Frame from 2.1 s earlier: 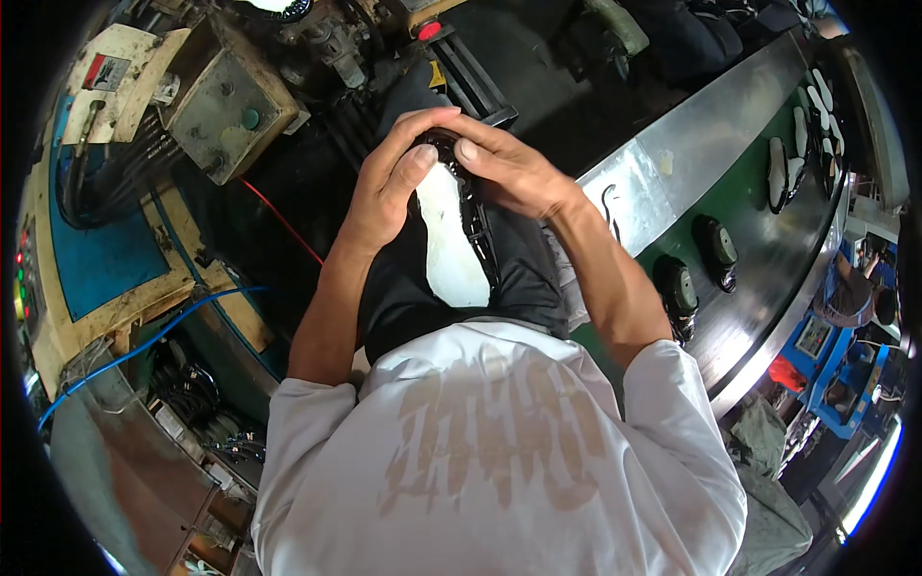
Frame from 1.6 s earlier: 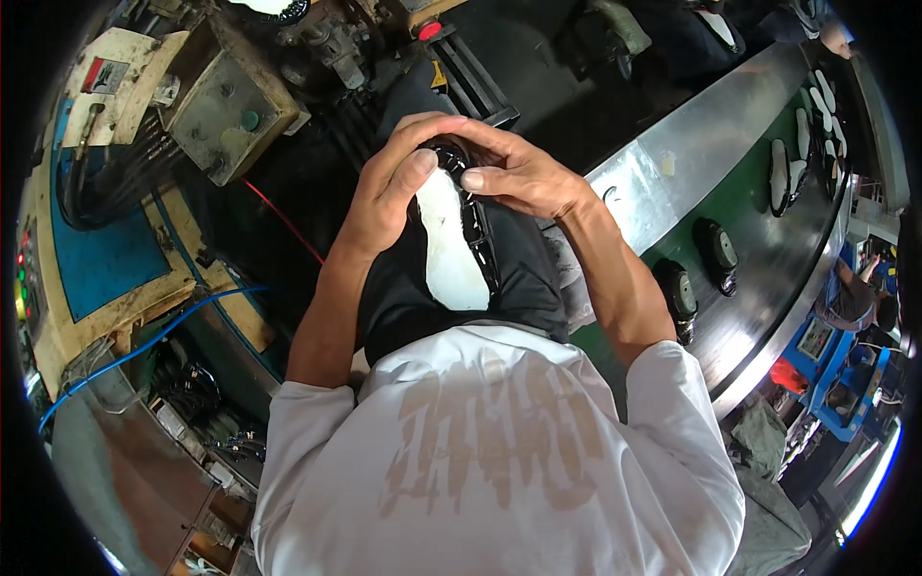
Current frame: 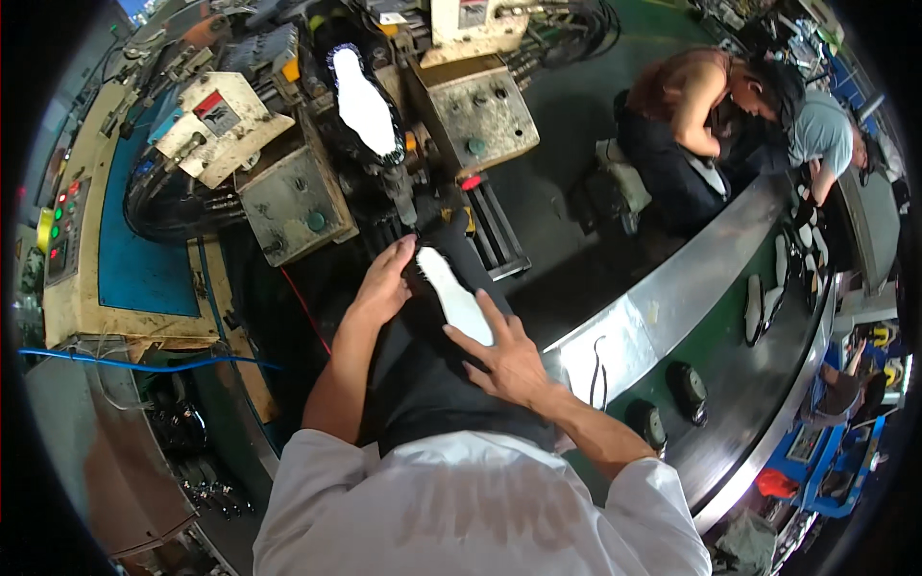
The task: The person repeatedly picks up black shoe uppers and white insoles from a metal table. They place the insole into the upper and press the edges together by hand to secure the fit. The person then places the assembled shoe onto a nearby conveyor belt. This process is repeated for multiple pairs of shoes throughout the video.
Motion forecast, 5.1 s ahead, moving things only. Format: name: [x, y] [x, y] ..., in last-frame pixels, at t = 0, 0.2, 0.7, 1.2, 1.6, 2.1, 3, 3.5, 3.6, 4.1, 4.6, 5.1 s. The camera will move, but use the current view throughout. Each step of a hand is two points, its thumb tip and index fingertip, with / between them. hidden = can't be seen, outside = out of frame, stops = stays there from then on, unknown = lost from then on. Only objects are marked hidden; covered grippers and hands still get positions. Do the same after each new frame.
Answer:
black patent shoe with white insole: [457, 298] [480, 234] [346, 86] [346, 100] [347, 107] [335, 74] [331, 53] [329, 42] stops
black patent shoe with white insole: [364, 104] [364, 104] [290, 219] [305, 284] [321, 307] [345, 269] [398, 269] [329, 391] [310, 441] hidden hidden hidden
black patent shoe with white insole: hidden hidden hidden hidden hidden hidden hidden hidden hidden hidden [588, 472] [623, 435]
left hand: [408, 240]/[420, 239] [331, 128]/[332, 127] [280, 239]/[298, 201] [244, 287]/[314, 252] [263, 290]/[332, 265] [296, 260]/[350, 253] [394, 289]/[358, 242] [327, 405]/[302, 388] [305, 445]/[283, 440] [261, 434]/[250, 420] [511, 313]/[528, 295] [501, 316]/[513, 301]
right hand: [469, 369]/[446, 329] [494, 318]/[478, 275] [368, 153]/[341, 109] [369, 158]/[343, 117] [368, 152]/[342, 117] [341, 94]/[325, 68] [430, 196]/[379, 214] [392, 291]/[385, 287] [406, 300]/[400, 297] [527, 252]/[518, 245] [598, 505]/[623, 486] [618, 441]/[637, 448]

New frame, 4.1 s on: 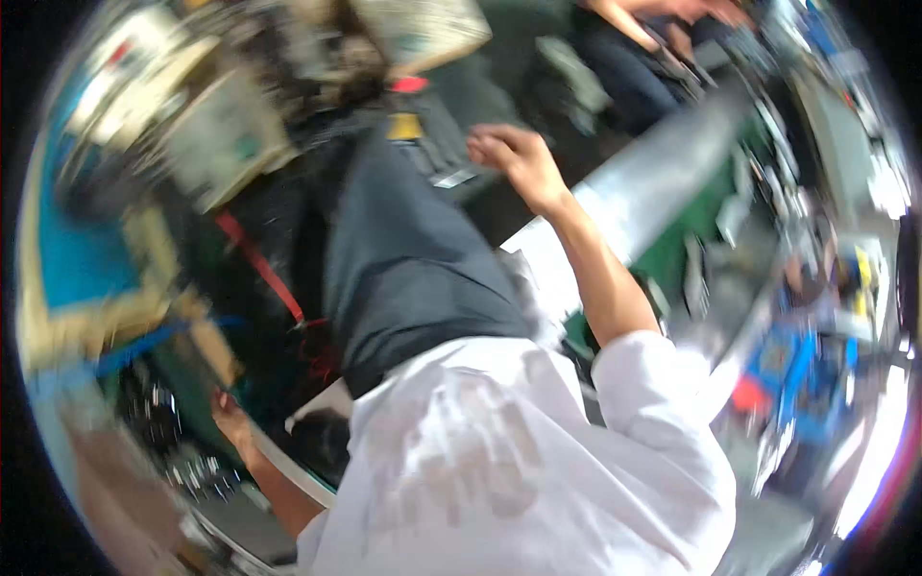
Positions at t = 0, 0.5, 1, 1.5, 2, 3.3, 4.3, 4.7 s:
black patent shoe with white insole: hidden [570, 382] [602, 341] [542, 236] [422, 244] [427, 254] [447, 262] [451, 263]
left hand: [232, 395]/[220, 382] [474, 206]/[492, 185] [464, 211]/[476, 194] [555, 172]/[544, 140] [377, 191]/[389, 156] [354, 182]/[408, 163] [408, 194]/[439, 172] [405, 191]/[437, 161]
right hand: [487, 140]/[476, 135] [585, 417]/[608, 395] [597, 347]/[618, 355] [529, 249]/[540, 237] [423, 268]/[451, 210] [462, 165]/[407, 161] [422, 197]/[407, 186] [430, 192]/[413, 180]

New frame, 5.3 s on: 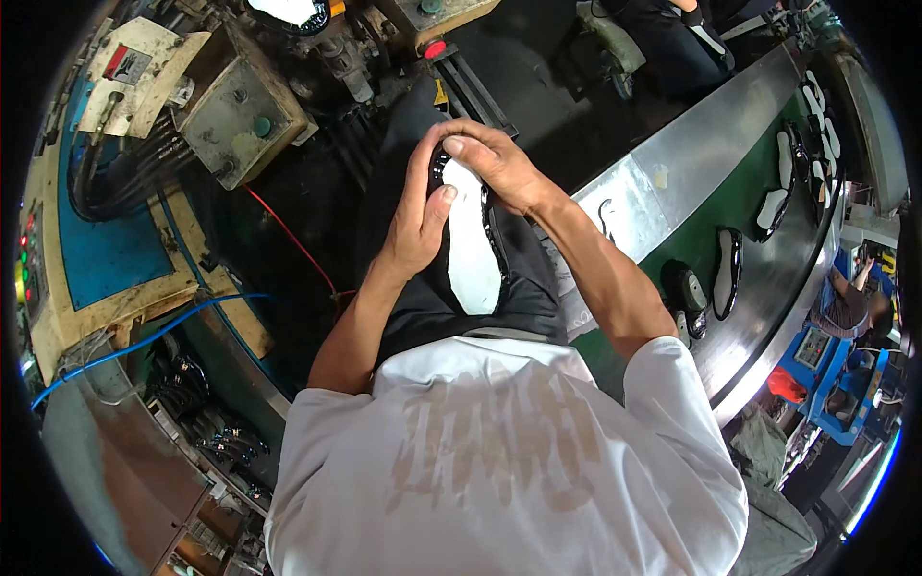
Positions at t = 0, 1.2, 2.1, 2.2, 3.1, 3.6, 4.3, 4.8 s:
black patent shoe with white insole: [288, 12] [288, 12] [288, 12] [288, 12] outside [194, 13] [222, 218] [232, 179]
black patent shoe with white insole: [470, 233] [494, 220] [505, 201] [504, 200] outside outside outside outside
left hand: [454, 191]/[435, 129] [445, 149]/[461, 127] [441, 143]/[456, 117] [440, 143]/[456, 117] outside [206, 53]/[250, 30] [211, 238]/[272, 193] [212, 206]/[295, 158]
right hand: [447, 140]/[429, 138] [452, 161]/[435, 130] [452, 197]/[446, 130] [450, 201]/[444, 131] [430, 87]/[382, 27] [388, 22]/outside [299, 21]/outside outside

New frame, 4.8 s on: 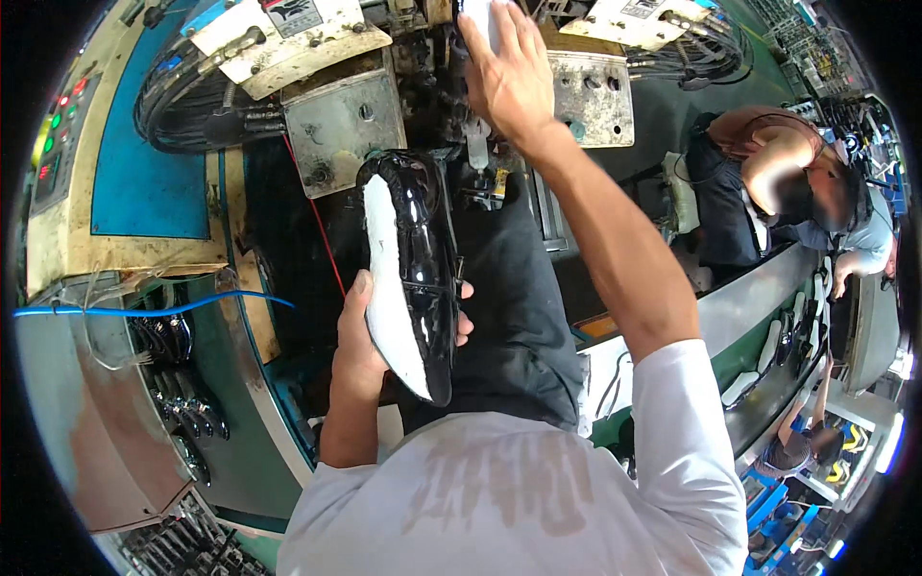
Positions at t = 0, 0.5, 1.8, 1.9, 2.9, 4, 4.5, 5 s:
black patent shoe with white insole: [408, 276] [431, 232] hidden hidden hidden hidden hidden hidden
black patent shoe with white insole: [480, 22] hidden hidden hidden [479, 58] stops
black patent shoe with white insole: [650, 466] [650, 466] [650, 466] [650, 466] [655, 407] [577, 395] [585, 413] [597, 427]
left hand: [354, 271]/[442, 256] [382, 218]/[458, 222] [562, 306]/[586, 281] [567, 311]/[593, 289] [662, 348]/[684, 308] [551, 289]/[566, 272] [560, 305]/[568, 282] [542, 302]/[568, 293]
right hand: [478, 56]/[463, 15] outside [626, 486]/[638, 483] [605, 496]/[623, 492] [651, 392]/[620, 355] [554, 314]/[566, 277] [552, 320]/[572, 284] [593, 312]/[556, 278]

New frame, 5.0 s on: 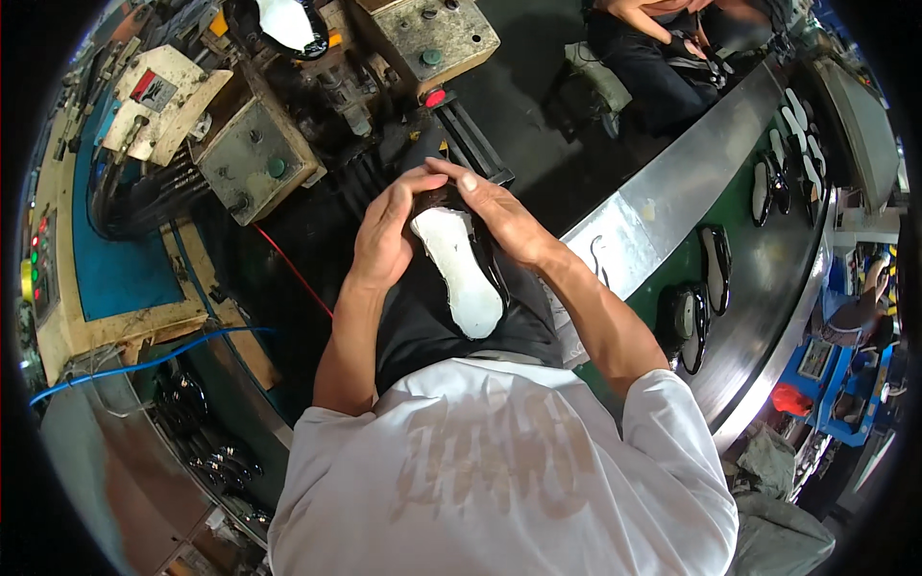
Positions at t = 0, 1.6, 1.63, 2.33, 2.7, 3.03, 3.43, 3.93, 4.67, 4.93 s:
black patent shoe with white insole: [288, 24] [288, 24] [288, 24] [288, 24] [288, 24] [288, 24] [288, 24] [273, 11] [228, 132] [198, 216]
black patent shoe with white insole: [460, 264] [484, 269] [482, 268] [479, 265] [482, 267] [479, 264] [425, 223] [413, 53] [295, 7] [277, 31]
left hand: [401, 187]/[441, 174] [468, 228]/[457, 173] [470, 232]/[455, 174] [450, 188]/[475, 178] [462, 199]/[476, 175] [463, 197]/[478, 189] [381, 178]/[390, 171] [296, 26]/[302, 28] [201, 212]/[273, 149] [189, 267]/[233, 211]
right hand: [464, 175]/[428, 169] [469, 180]/[448, 184] [467, 181]/[445, 185] [456, 175]/[438, 188] [470, 206]/[451, 178] [471, 221]/[448, 179] [458, 300]/[424, 250] [443, 139]/[415, 88] [324, 74]/[292, 40] [304, 94]/[279, 60]

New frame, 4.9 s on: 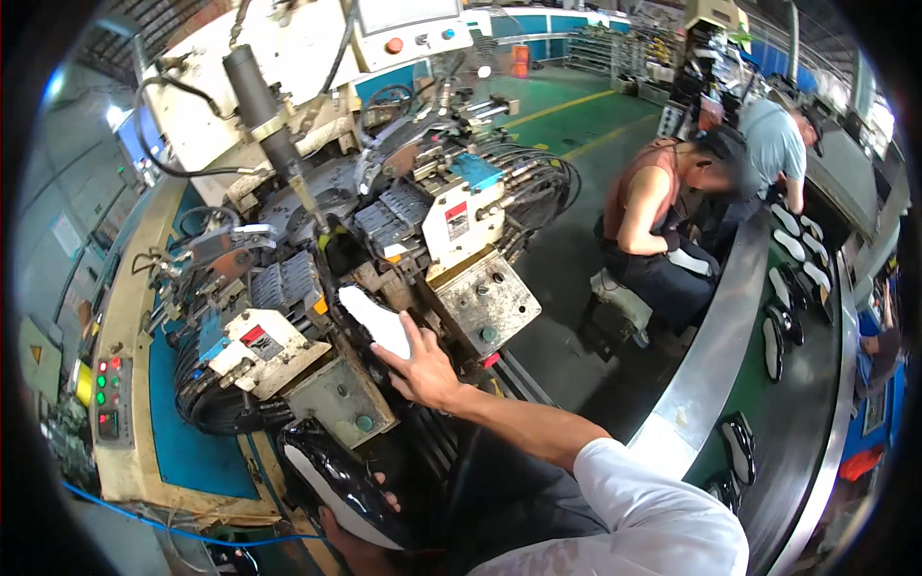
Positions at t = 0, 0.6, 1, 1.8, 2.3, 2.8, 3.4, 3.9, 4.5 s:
black patent shoe with white insole: [343, 487] [381, 517] [388, 504] [391, 448] [351, 497] outside hidden hidden hidden
black patent shoe with white insole: [375, 325] [380, 326] [383, 329] [364, 284] [348, 269] stops
black patent shoe with white insole: [689, 517] [689, 517] [689, 517] [689, 517] [689, 517] [689, 517] [689, 517] [691, 529] [664, 499]
left hand: [312, 504]/[346, 467] [358, 535]/[392, 503] [375, 528]/[383, 485] [383, 466]/[384, 433] [380, 520]/[331, 511] outside [526, 454]/[529, 435] [569, 474]/[576, 464] [627, 451]/[629, 415]
right hand: [397, 377]/[375, 346] [404, 382]/[383, 345] [401, 377]/[377, 340] [359, 304]/[343, 272] [473, 458]/[459, 441] [482, 461]/[475, 454] [676, 424]/[678, 410] [671, 557]/[699, 543] [668, 486]/[639, 482]

